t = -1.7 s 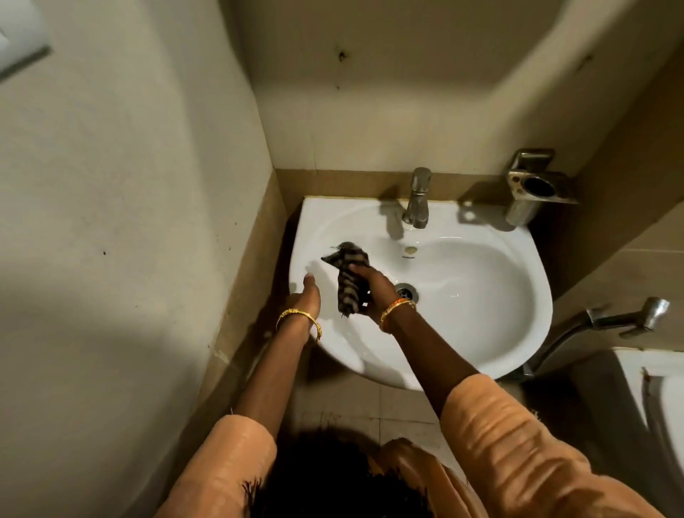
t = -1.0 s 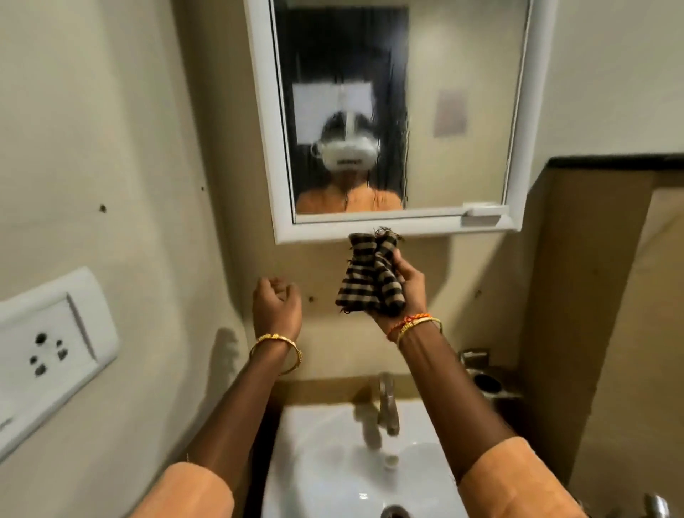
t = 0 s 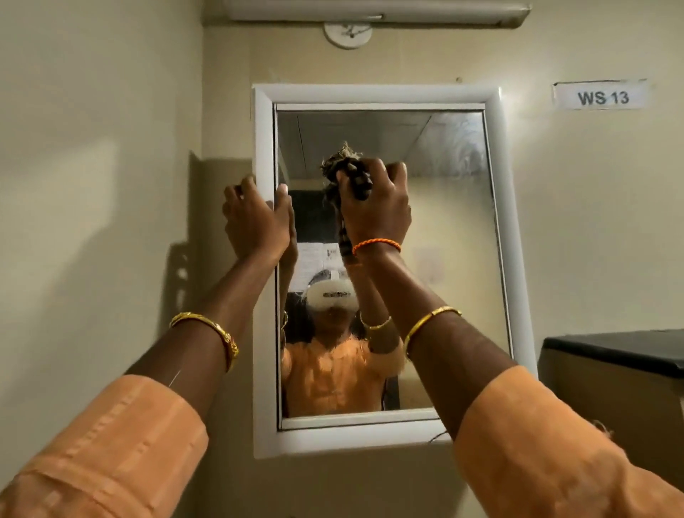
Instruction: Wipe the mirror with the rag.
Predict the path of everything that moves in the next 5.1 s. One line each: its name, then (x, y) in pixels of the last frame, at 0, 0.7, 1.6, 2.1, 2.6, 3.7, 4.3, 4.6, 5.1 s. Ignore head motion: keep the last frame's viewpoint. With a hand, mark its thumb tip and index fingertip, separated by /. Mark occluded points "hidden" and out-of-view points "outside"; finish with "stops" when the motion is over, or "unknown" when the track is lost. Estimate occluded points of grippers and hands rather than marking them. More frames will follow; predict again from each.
dark checkered rag: (348, 184) (297, 121) (307, 133) (344, 130) (414, 138) (491, 168) (429, 162) (363, 158) (309, 149)
left hand: (279, 182)/(250, 177) (260, 156)/(248, 146) (261, 171)/(252, 161) (268, 173)/(250, 157) (269, 178)/(255, 167) (269, 186)/(251, 177) (264, 200)/(246, 186) (261, 206)/(247, 190) (259, 211)/(249, 189)
right hand: (343, 173)/(358, 165) (283, 116)/(283, 100) (280, 147)/(276, 114) (321, 142)/(314, 111) (389, 148)/(387, 122) (463, 173)/(477, 141) (398, 165)/(412, 134) (336, 165)/(340, 133) (282, 158)/(281, 121)

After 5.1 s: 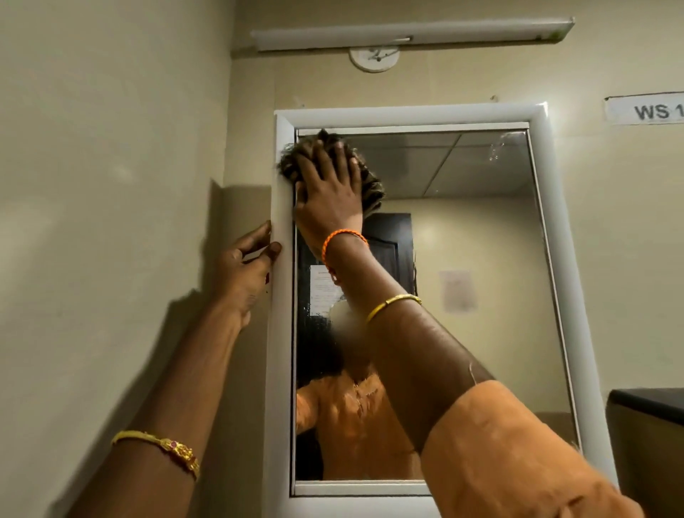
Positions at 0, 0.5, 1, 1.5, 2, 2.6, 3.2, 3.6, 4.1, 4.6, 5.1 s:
dark checkered rag: (331, 173) (312, 241) (312, 245) (424, 227) (469, 236) (525, 243) (520, 297) (420, 298) (462, 296) (307, 307) (293, 402)
left hand: (278, 241)/(267, 217) (279, 248)/(270, 225) (274, 259)/(270, 229) (283, 245)/(267, 237) (286, 255)/(266, 242) (286, 275)/(265, 255) (273, 312)/(268, 301) (276, 312)/(271, 299) (273, 325)/(264, 313) (267, 346)/(263, 320) (236, 393)/(263, 366)
right hand: (303, 183)/(302, 145) (292, 272)/(284, 224) (285, 268)/(285, 223) (394, 243)/(403, 204) (432, 238)/(448, 205) (490, 253)/(508, 217) (486, 303)/(506, 266) (385, 308)/(404, 267) (445, 309)/(461, 265) (274, 341)/(294, 278) (278, 441)/(280, 379)

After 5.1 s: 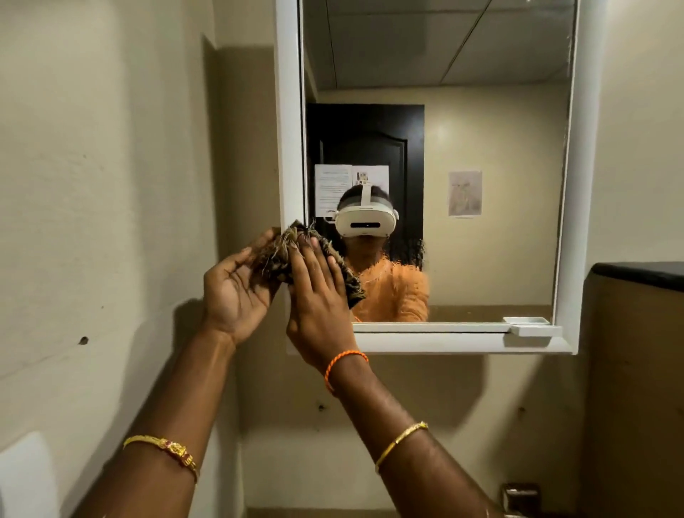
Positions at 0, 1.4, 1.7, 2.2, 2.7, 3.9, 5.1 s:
dark checkered rag: (308, 262) (427, 247) (489, 231) (540, 238) (550, 278) (349, 302) (330, 224)
left hand: (258, 249)/(279, 233) (301, 268)/(281, 260) (297, 269)/(282, 264) (296, 271)/(282, 268) (297, 272)/(284, 271) (268, 307)/(275, 283) (304, 270)/(288, 246)
right hand: (296, 292)/(295, 241) (402, 266)/(408, 225) (466, 244)/(482, 206) (514, 243)/(547, 216) (504, 270)/(563, 270) (350, 350)/(344, 292) (323, 260)/(307, 215)

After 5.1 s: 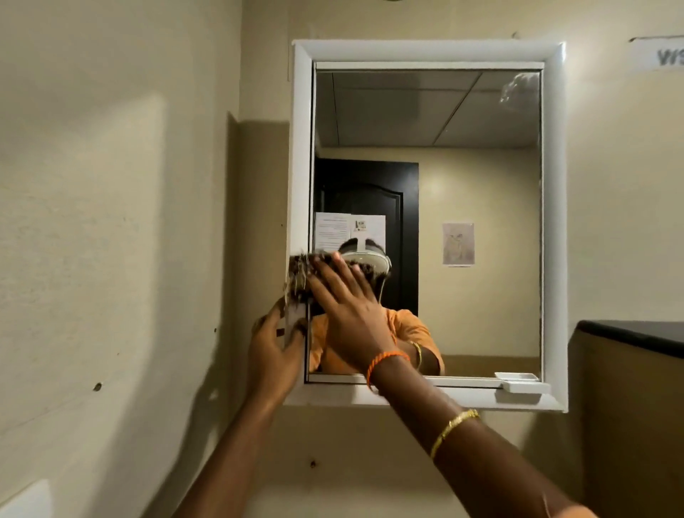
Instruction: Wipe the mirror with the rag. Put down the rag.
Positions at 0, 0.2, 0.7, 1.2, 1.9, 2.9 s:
dark checkered rag: (329, 278) (354, 194) (525, 172) (508, 92) (323, 248) outside
left hand: (303, 320)/(289, 296) (304, 286)/(284, 263) (305, 264)/(293, 237) (308, 244)/(283, 204) (298, 283)/(284, 240) outside
right hand: (321, 311)/(309, 269) (347, 224)/(333, 185) (499, 188)/(526, 148) (472, 103)/(508, 66) (308, 275)/(300, 228) outside

